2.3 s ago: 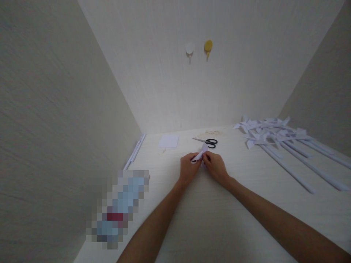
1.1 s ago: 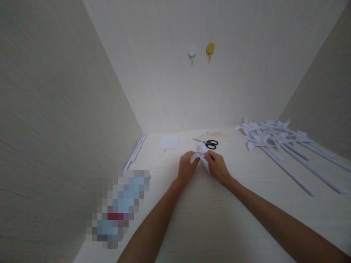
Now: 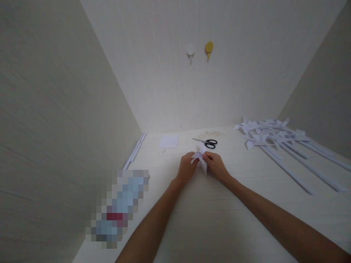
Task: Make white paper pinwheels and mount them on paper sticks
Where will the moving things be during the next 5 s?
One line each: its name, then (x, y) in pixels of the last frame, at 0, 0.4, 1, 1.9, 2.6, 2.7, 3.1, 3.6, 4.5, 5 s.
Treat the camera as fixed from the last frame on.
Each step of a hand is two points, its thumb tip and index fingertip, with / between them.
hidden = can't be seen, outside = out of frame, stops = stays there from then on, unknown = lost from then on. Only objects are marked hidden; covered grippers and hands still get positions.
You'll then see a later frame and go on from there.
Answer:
left hand: (199, 158)/(200, 159) (199, 157)/(201, 159) (198, 156)/(199, 157) (196, 156)/(198, 158) (197, 156)/(199, 157) (196, 155)/(198, 157) (198, 156)/(199, 159) (192, 153)/(194, 156) (135, 147)/(136, 147) (136, 147)/(138, 148)
right hand: (203, 155)/(208, 162) (205, 152)/(207, 161) (202, 155)/(201, 156) (202, 155)/(201, 156) (201, 155)/(201, 158) (201, 155)/(201, 159) (202, 155)/(204, 161) (206, 152)/(208, 159) stops

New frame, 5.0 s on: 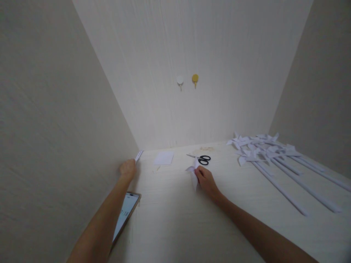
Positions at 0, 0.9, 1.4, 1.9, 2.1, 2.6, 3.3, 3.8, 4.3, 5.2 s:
white paper pinwheel head: (194, 172) (201, 170) (202, 170) (198, 170) (197, 171) (196, 172) (196, 172) (195, 171) (192, 169) (187, 167)
rolled white paper stick: (135, 160) (189, 199) (181, 201) (182, 204) (185, 207) (192, 213) (193, 216) (198, 217) (196, 215) (197, 210)
left hand: (132, 165)/(135, 166) (189, 178)/(189, 169) (188, 178)/(191, 168) (193, 180)/(196, 171) (194, 181)/(196, 172) (198, 186)/(199, 177) (199, 189)/(201, 181) (201, 187)/(201, 181) (198, 185)/(198, 180) (193, 180)/(194, 173)
right hand: (195, 169)/(199, 177) (203, 165)/(203, 171) (203, 165)/(205, 173) (200, 166)/(204, 175) (200, 168)/(204, 176) (201, 171)/(204, 177) (200, 171)/(203, 178) (199, 169)/(204, 177) (200, 169)/(200, 175) (202, 169)/(201, 172)

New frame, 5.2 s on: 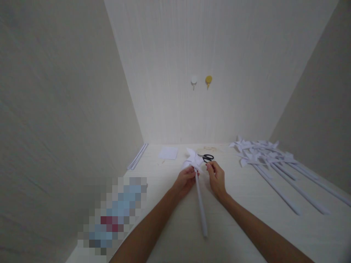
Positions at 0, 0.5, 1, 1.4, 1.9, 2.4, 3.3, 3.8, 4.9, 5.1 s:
white paper pinwheel head: (194, 161) (189, 160) (190, 161) (190, 161) (190, 161) (200, 156) (287, 161) (305, 162) (298, 166) (298, 166)
rolled white paper stick: (201, 200) (198, 199) (197, 202) (198, 201) (201, 200) (213, 194) (334, 205) outside (346, 201) (346, 203)
right hand: (208, 165)/(206, 168) (207, 164)/(207, 167) (204, 184)/(209, 192) (198, 191)/(205, 200) (200, 190)/(206, 199) (210, 186)/(217, 195) (310, 196)/(326, 210) (331, 197)/outside (327, 199)/(348, 210) (329, 200)/(345, 210)

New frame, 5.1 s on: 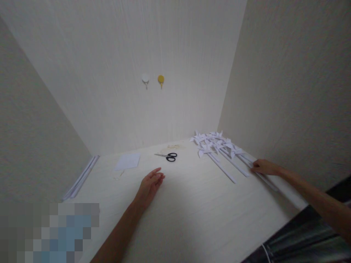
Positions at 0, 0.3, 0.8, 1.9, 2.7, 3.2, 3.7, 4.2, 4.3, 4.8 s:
rolled white paper stick: (255, 170) (256, 170) (249, 166) stops
left hand: (161, 176)/(161, 169) (161, 176)/(161, 169) (161, 176)/(161, 169) (155, 178)/(155, 172) (153, 174)/(154, 170) (137, 166)/(133, 166) (136, 166)/(131, 165) stops
right hand: (251, 169)/(257, 173) (252, 169)/(255, 172) (248, 166)/(257, 172) (164, 172)/(169, 181) (164, 170)/(167, 179) stops

